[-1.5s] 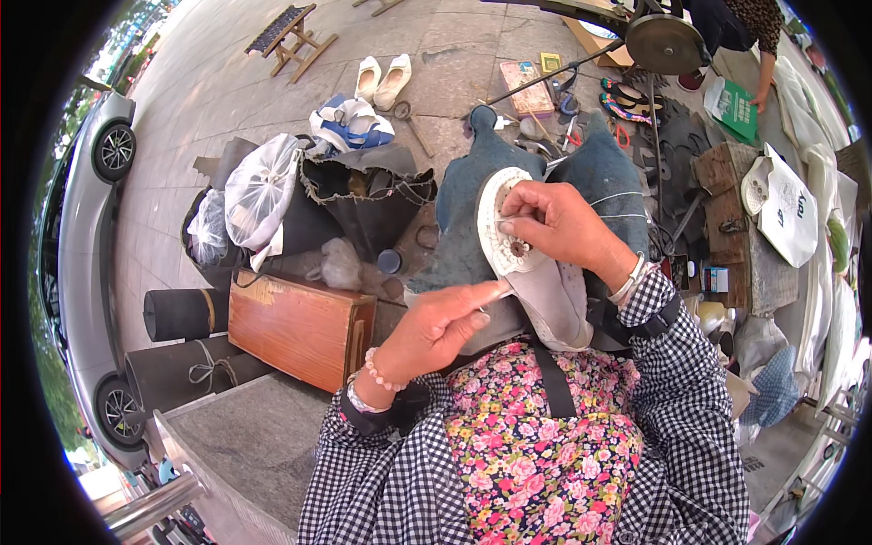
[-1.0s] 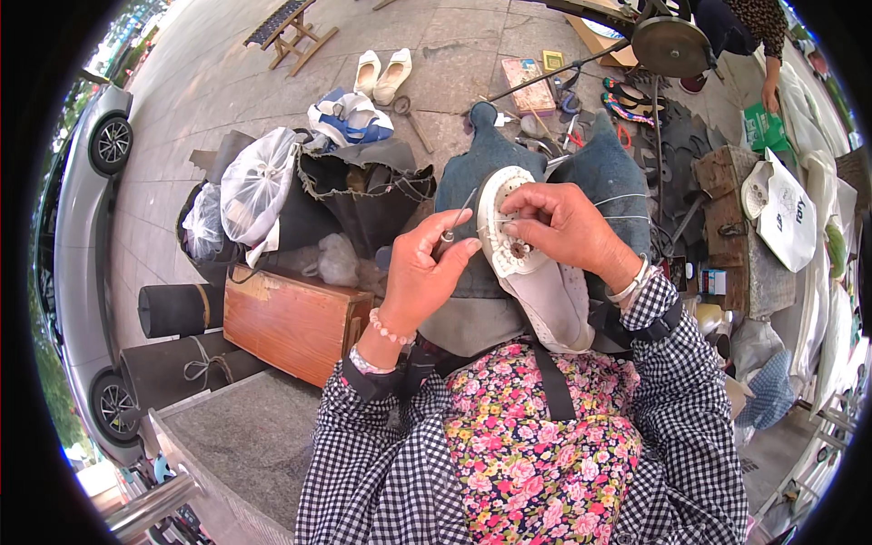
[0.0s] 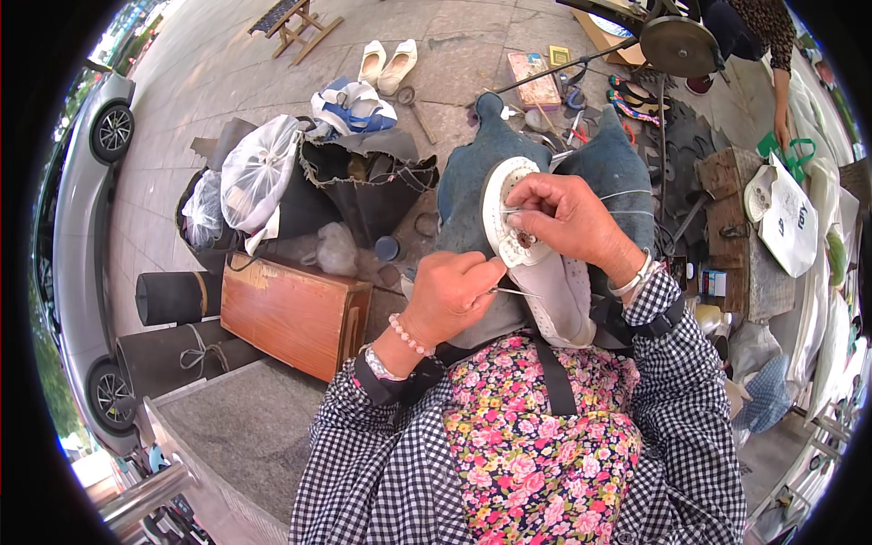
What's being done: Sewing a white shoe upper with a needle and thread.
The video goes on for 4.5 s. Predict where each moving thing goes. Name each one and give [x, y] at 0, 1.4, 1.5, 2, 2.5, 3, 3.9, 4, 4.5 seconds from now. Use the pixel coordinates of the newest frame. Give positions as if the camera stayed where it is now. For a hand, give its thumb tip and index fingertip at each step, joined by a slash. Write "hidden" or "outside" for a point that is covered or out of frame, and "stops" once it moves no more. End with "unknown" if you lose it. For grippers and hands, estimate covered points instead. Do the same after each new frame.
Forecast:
metal hook needle with loop handle: [488, 289] hidden hidden hidden hidden [464, 226] [463, 229] [466, 228] hidden
white sewing thread: [606, 202] [602, 203] [602, 205] [596, 207] [599, 207] [596, 206] [589, 209] [591, 210] [588, 220]
left hand: [484, 282]/[498, 269] [429, 268]/[460, 232] [427, 270]/[458, 233] [446, 252]/[465, 220] [455, 239]/[465, 217] [444, 249]/[466, 225] stops
right hand: [513, 222]/[514, 214] [510, 227]/[506, 213] [507, 228]/[503, 214] [505, 224]/[498, 213] [507, 218]/[503, 212] [502, 228]/[500, 209] [493, 234]/[489, 215] [495, 233]/[489, 214] [492, 268]/[508, 252]

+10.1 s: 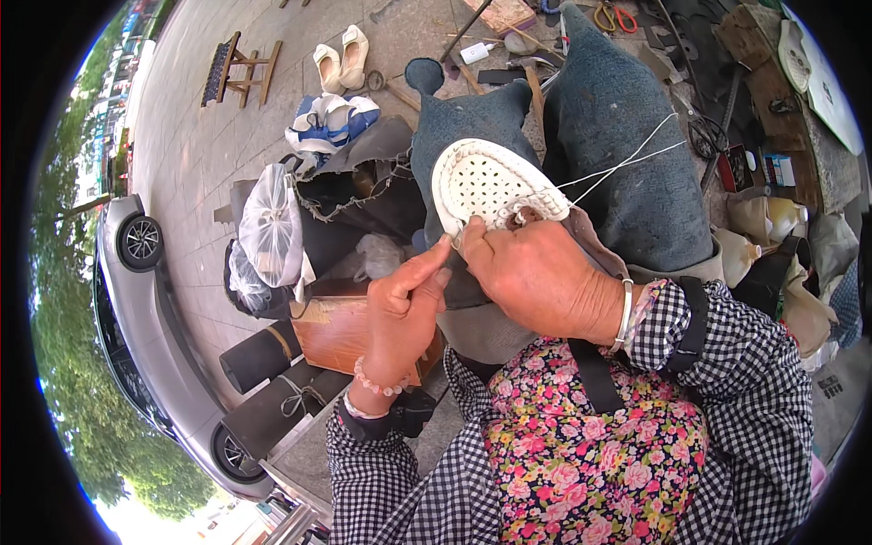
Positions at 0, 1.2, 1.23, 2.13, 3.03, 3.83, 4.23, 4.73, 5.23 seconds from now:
white perforated loafer: [520, 215] [515, 246] [516, 247] [511, 246] hidden [516, 239] [525, 226] [535, 219] [539, 216]
metal hook needle with loop handle: hidden [434, 263] [434, 263] [453, 263] [455, 264] [453, 253] [452, 248] [447, 232] [453, 225]
white sewing thread: [605, 170] [587, 176] [588, 176] [606, 179] hidden [616, 161] [620, 160] [606, 163] [588, 167]
left hand: [441, 271]/[449, 241] [430, 280]/[436, 250] [430, 282]/[435, 252] [442, 281]/[455, 254] [444, 285]/[454, 256] [448, 285]/[454, 259] [461, 252]/[458, 238] [457, 234]/[460, 232] [462, 230]/[463, 232]
right hand: [499, 272]/[479, 228] [549, 327]/[516, 284] [566, 342]/[529, 299] [492, 277]/[471, 211] unknown

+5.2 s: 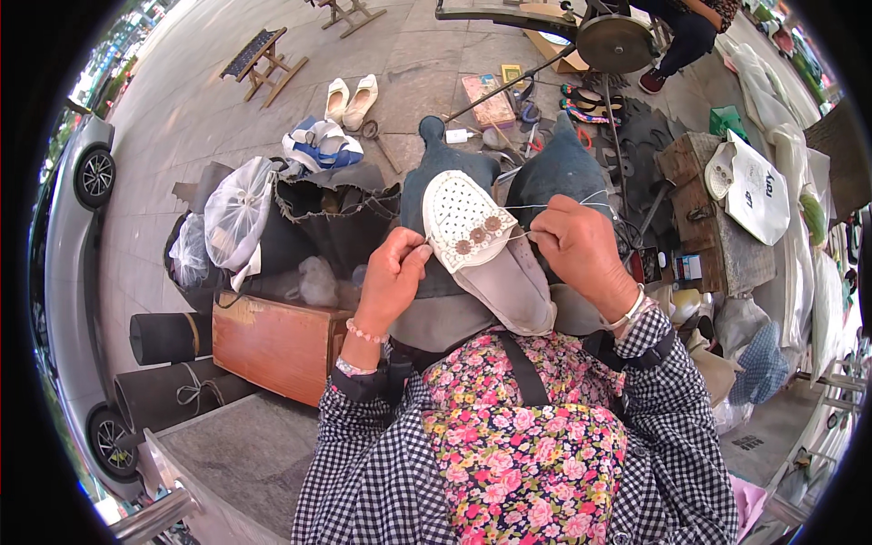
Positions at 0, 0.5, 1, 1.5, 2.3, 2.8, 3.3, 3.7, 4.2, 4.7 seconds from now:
white perforated loafer: [488, 252] [490, 252] [490, 251] [489, 253] [476, 258] [473, 260] [496, 255] [492, 271] [495, 275] [503, 273]
metal hook needle with loop handle: [420, 244] [424, 245] [427, 245] [423, 245] [421, 240] [401, 247] [428, 248] [426, 266] [399, 328] [397, 272]
white sewing thread: [534, 218] [489, 220] [475, 187] [557, 205] [555, 207] [560, 208] [539, 208] [433, 263] [427, 302] [416, 242]
left hand: [426, 250]/[425, 252] [428, 248]/[430, 248] [431, 246]/[431, 249] [432, 244]/[429, 241] [422, 242]/[419, 243] [417, 246]/[401, 259] [415, 274]/[426, 241] [409, 291]/[422, 257] [392, 341]/[417, 313] [418, 270]/[419, 280]
right hand: [548, 230]/[550, 229] [494, 207]/[491, 210] [476, 152]/[473, 155] [474, 212]/[471, 212] [466, 223]/[459, 213] [465, 215]/[464, 203] [521, 155]/[515, 131] [455, 236]/[439, 239] [463, 253]/[453, 250] [458, 242]/[429, 221]

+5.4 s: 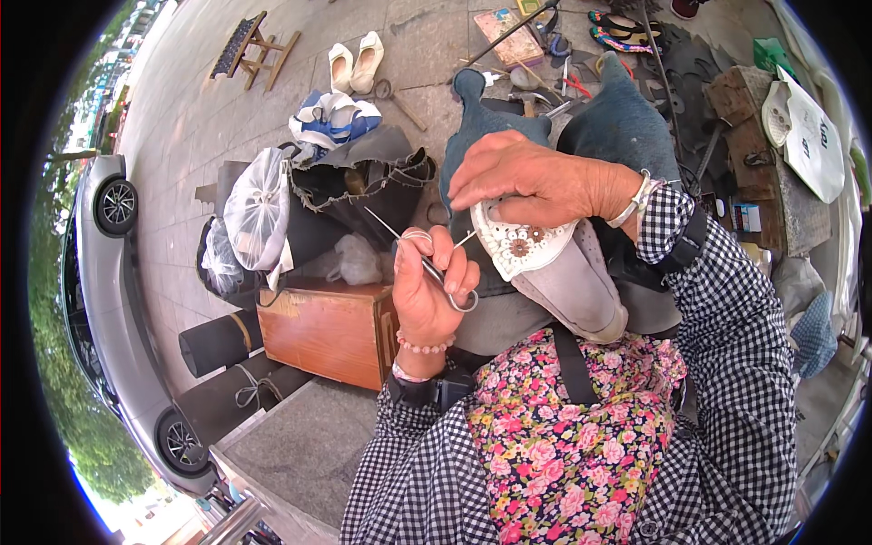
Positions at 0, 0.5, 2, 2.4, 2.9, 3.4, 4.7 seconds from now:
white perforated loafer: [548, 262] [546, 265] [545, 244] [550, 237] [508, 255] [468, 294] [450, 325]
metal hook needle with loop handle: [424, 262] [418, 288] [412, 278] [446, 243] [381, 285] [367, 298] [349, 330]
white sewing thread: [461, 243] [466, 260] [461, 213] [498, 202] [547, 188] [542, 264] [561, 312]
large black-handled scissors: [691, 176] [691, 176] [691, 176] [691, 176] [691, 176] [671, 170] [666, 167]
left hand: [398, 243]/[427, 250] [394, 274]/[422, 291] [431, 276]/[427, 250] [466, 224]/[467, 205] [409, 265]/[413, 261] [392, 297]/[379, 290] [385, 342]/[366, 309]
right hand: [504, 219]/[462, 210] [507, 232]/[469, 215] [501, 198]/[454, 184] [518, 192]/[480, 143] [682, 245]/[683, 236] [668, 198]/[665, 193] [652, 186]/[663, 192]

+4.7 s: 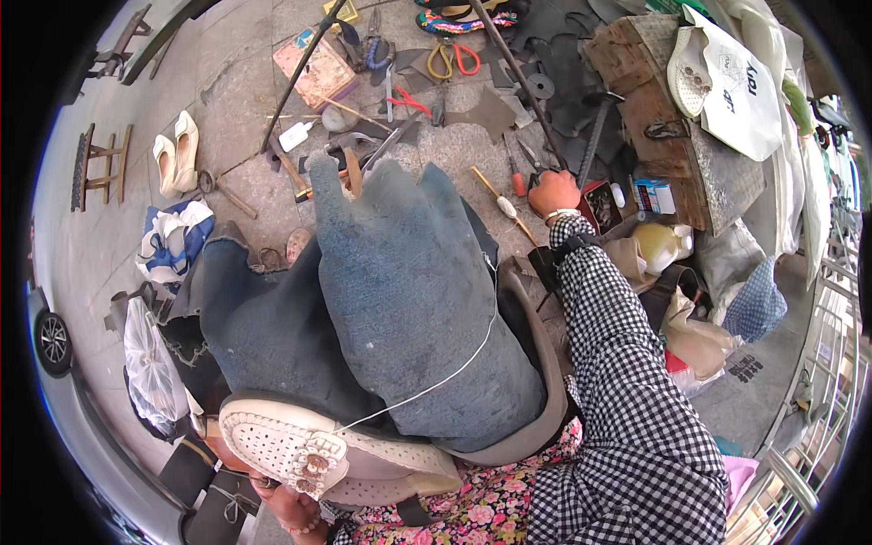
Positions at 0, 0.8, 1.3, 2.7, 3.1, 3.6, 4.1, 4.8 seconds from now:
white perforated loafer: [334, 452] [340, 415] [338, 431] [338, 455] stops
metal hook needle with loop handle: [264, 482] [280, 452] [272, 442] [251, 427] [227, 422] [243, 426] hidden hidden
white sewing thread: [443, 381] [427, 300] [412, 275] [280, 347] [325, 330] [395, 304] stops
large black-handled scissors: [540, 169] [576, 192] [518, 316] [299, 466] [302, 460] [640, 224] [557, 250] [561, 254]
left hand: [294, 482]/[267, 456] [299, 447]/[292, 447] [288, 435]/[286, 435] [267, 428]/[262, 426] [244, 416]/[242, 416] [256, 423]/[250, 416] [286, 417]/[277, 406] [295, 400]/[291, 389]
right hand: [529, 183]/[545, 184] [576, 207]/[584, 189] [537, 298]/[541, 225] [353, 364]/[294, 383] [365, 359]/[304, 378] [604, 221]/[620, 177] [555, 254]/[560, 237] [553, 260]/[560, 255]

